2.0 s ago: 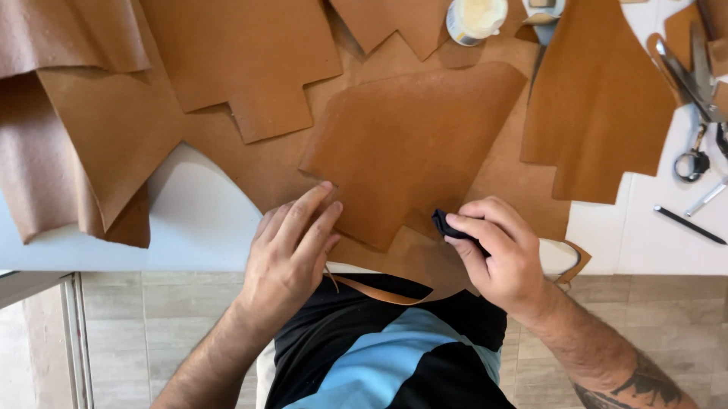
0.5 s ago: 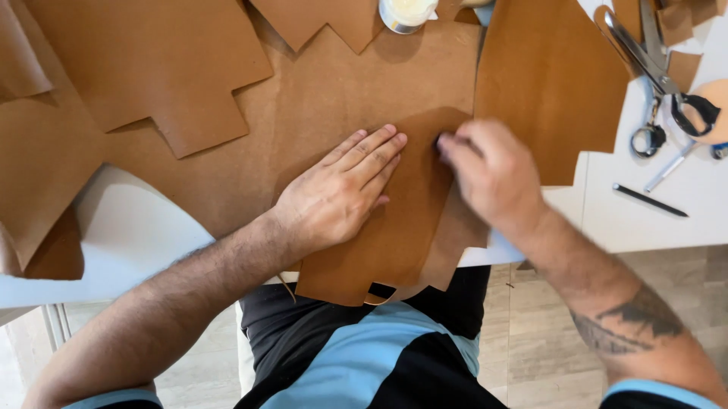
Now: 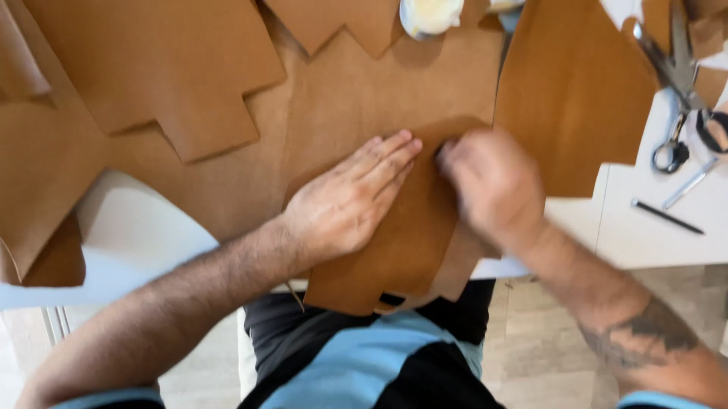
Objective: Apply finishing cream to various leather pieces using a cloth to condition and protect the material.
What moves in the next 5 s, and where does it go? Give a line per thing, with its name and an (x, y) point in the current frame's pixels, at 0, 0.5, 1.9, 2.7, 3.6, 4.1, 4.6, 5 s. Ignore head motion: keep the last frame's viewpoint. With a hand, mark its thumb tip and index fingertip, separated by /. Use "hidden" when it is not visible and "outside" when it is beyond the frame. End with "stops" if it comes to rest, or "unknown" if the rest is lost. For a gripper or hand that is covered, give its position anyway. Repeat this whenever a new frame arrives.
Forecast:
dark cloth: (442, 153) (454, 128) (393, 149) (409, 142) (369, 157) (321, 175) (322, 173) (462, 124)
tapered brown leather panel with notched end: (392, 222) (389, 216) (376, 204) (377, 200) (379, 204) (384, 207) (383, 206) (388, 203)
left hand: (387, 194)/(413, 159) (389, 188)/(412, 156) (390, 316)/(429, 234) (388, 320)/(431, 233) (381, 321)/(426, 231) (381, 323)/(424, 236) (379, 323)/(425, 235) (380, 324)/(432, 236)
right hand: (448, 158)/(449, 158) (461, 117)/(477, 127) (403, 138)/(391, 139) (412, 134)/(410, 132) (379, 140)/(363, 154) (324, 163)/(320, 172) (320, 167)/(316, 173) (470, 116)/(457, 114)

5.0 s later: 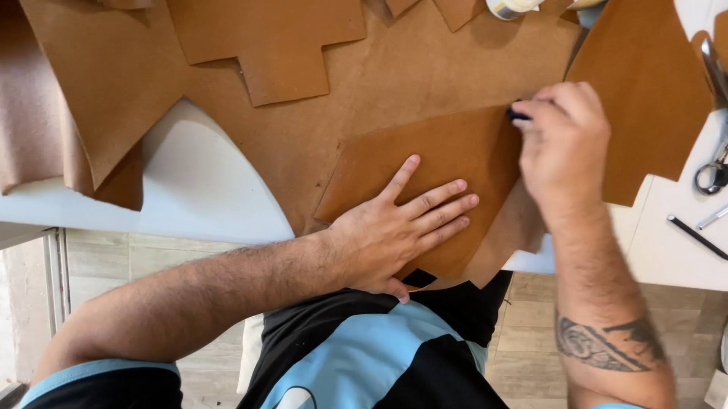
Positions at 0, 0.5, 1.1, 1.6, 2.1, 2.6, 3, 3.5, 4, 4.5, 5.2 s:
dark cloth: (518, 114) (611, 167) (535, 194) (522, 198) (499, 183) (499, 90) (456, 148) (484, 119) (439, 240) (436, 233) (403, 202)
tapered brown leather panel with notched end: (430, 184) (448, 193) (437, 191) (434, 196) (420, 179) (414, 177) (411, 183) (415, 177) (414, 173) stops
left hand: (405, 302)/(471, 220) (443, 221)/(455, 141) (399, 180)/(416, 132) (405, 185)/(419, 133) (409, 170)/(422, 118) (412, 162)/(420, 119) (420, 164)/(432, 125) (417, 162)/(434, 128) (426, 193)/(433, 127) (426, 191)/(434, 126) (400, 153)/(432, 122)
right hand: (527, 107)/(516, 103) (610, 154)/(610, 143) (531, 189)/(536, 180) (518, 194)/(522, 186) (495, 185)/(499, 176) (503, 81)/(513, 79) (464, 155)/(466, 145) (491, 125)/(490, 109) (435, 244)/(439, 238) (439, 233)/(448, 234) (430, 170)/(444, 182)

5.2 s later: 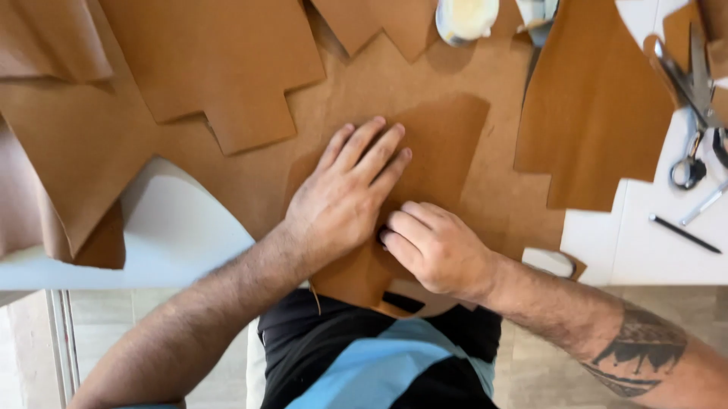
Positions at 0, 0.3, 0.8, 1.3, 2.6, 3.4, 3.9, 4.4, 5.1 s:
dark cloth: (384, 236) (430, 151) (460, 129) (479, 125) (405, 151) (292, 199) (326, 228) (402, 277) (490, 328)
left hand: (377, 190)/(405, 157) (367, 189)/(399, 144) (377, 197)/(405, 150) (367, 195)/(401, 150) (379, 299)/(396, 288) (380, 305)/(395, 296) (299, 272)/(287, 264) (304, 283)/(296, 270) (467, 320)/(476, 323)
right hand: (407, 204)/(423, 213) (438, 144)/(436, 147) (464, 120)/(478, 126) (483, 118)/(493, 124) (415, 147)/(409, 148) (288, 192)/(310, 195) (322, 228)/(332, 225) (392, 276)/(391, 252) (509, 329)/(497, 304)

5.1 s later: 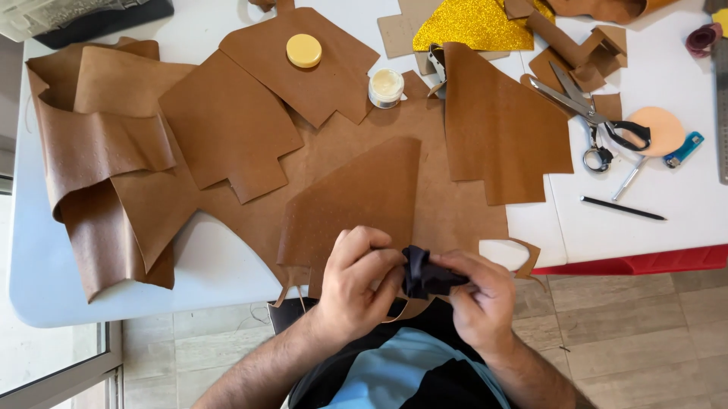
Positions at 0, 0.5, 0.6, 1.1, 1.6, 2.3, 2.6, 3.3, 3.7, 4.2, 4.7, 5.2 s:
dark cloth: (425, 274) (415, 264) (410, 263) (391, 264) (428, 263) (444, 294) (397, 288) (364, 257) (394, 176) (402, 141) (370, 164) (403, 142)
tapered brown leather panel with notched end: (353, 210) (353, 210) (353, 210) (353, 210) (353, 210) (353, 210) (353, 210) (360, 216) (362, 226) (361, 221) stops
left hand: (396, 261)/(401, 260) (389, 273)/(382, 219) (399, 265)/(381, 220) (340, 250)/(338, 243) (406, 332)/(402, 337) (368, 279)/(367, 260) (383, 296)/(390, 276) (356, 213)/(358, 177) (359, 223)/(360, 182) (356, 221)/(355, 180) (361, 225)/(339, 183) (360, 229)/(351, 174)
right hand: (452, 283)/(436, 262) (432, 251)/(430, 260) (431, 252)/(441, 267) (425, 272)/(436, 262) (446, 247)/(458, 253) (451, 248)/(454, 252) (398, 282)/(405, 271) (375, 242)/(376, 241) (405, 177)/(409, 174) (412, 144)/(411, 141) (384, 160)/(382, 157) (412, 146)/(405, 144)

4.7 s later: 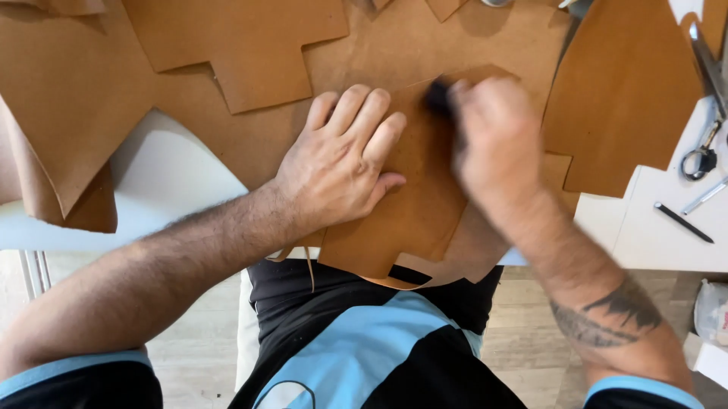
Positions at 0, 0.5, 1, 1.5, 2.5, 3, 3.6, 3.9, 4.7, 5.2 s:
dark cloth: (440, 99) (494, 75) (498, 93) (493, 121) (413, 194) (465, 108) (471, 149) (434, 195) (580, 169) (564, 235)
tapered brown leather panel with notched end: (404, 180) (409, 180) (417, 180) (417, 176) (420, 171) (413, 182) (420, 174) (421, 172) (416, 176) (391, 184)
left hand: (397, 183)/(390, 122) (396, 188)/(411, 110) (405, 218)/(424, 123) (407, 225)/(425, 121) (404, 234)/(426, 121) (405, 242)/(425, 125) (403, 242)/(425, 123) (404, 243)/(422, 122) (405, 250)/(424, 114) (449, 109)/(492, 73)
right hand: (466, 100)/(460, 92) (506, 85)/(498, 79) (509, 99)/(509, 101) (496, 114)/(511, 138) (417, 210)/(436, 221) (475, 130)/(470, 136) (481, 163)/(486, 182) (441, 204)/(454, 216) (574, 161)/(580, 156) (566, 227)/(565, 224)

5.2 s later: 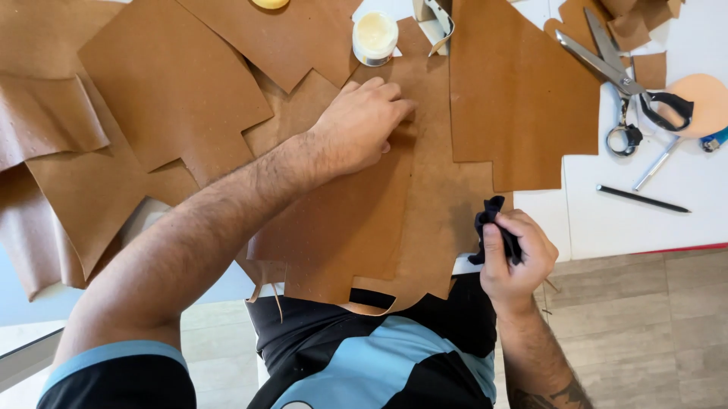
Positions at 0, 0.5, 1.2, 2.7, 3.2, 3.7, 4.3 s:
dark cloth: (494, 231) (538, 234) (310, 215) (268, 198) (314, 212) (321, 149) (359, 134)
tapered brown leather panel with notched end: (339, 214) (400, 194) (340, 191) (334, 196) (337, 191) (335, 193) (333, 195)
left hand: (380, 146)/(406, 112) (327, 129)/(320, 109) (297, 239)/(273, 179) (266, 228)/(244, 162) (284, 232)/(290, 188) (285, 230)/(292, 188) (281, 230)/(285, 191)
right hand: (491, 223)/(494, 221) (543, 224)/(546, 228) (312, 215)/(319, 224) (279, 207)/(287, 213) (318, 207)/(316, 208) (336, 158)/(327, 156) (371, 140)/(357, 132)

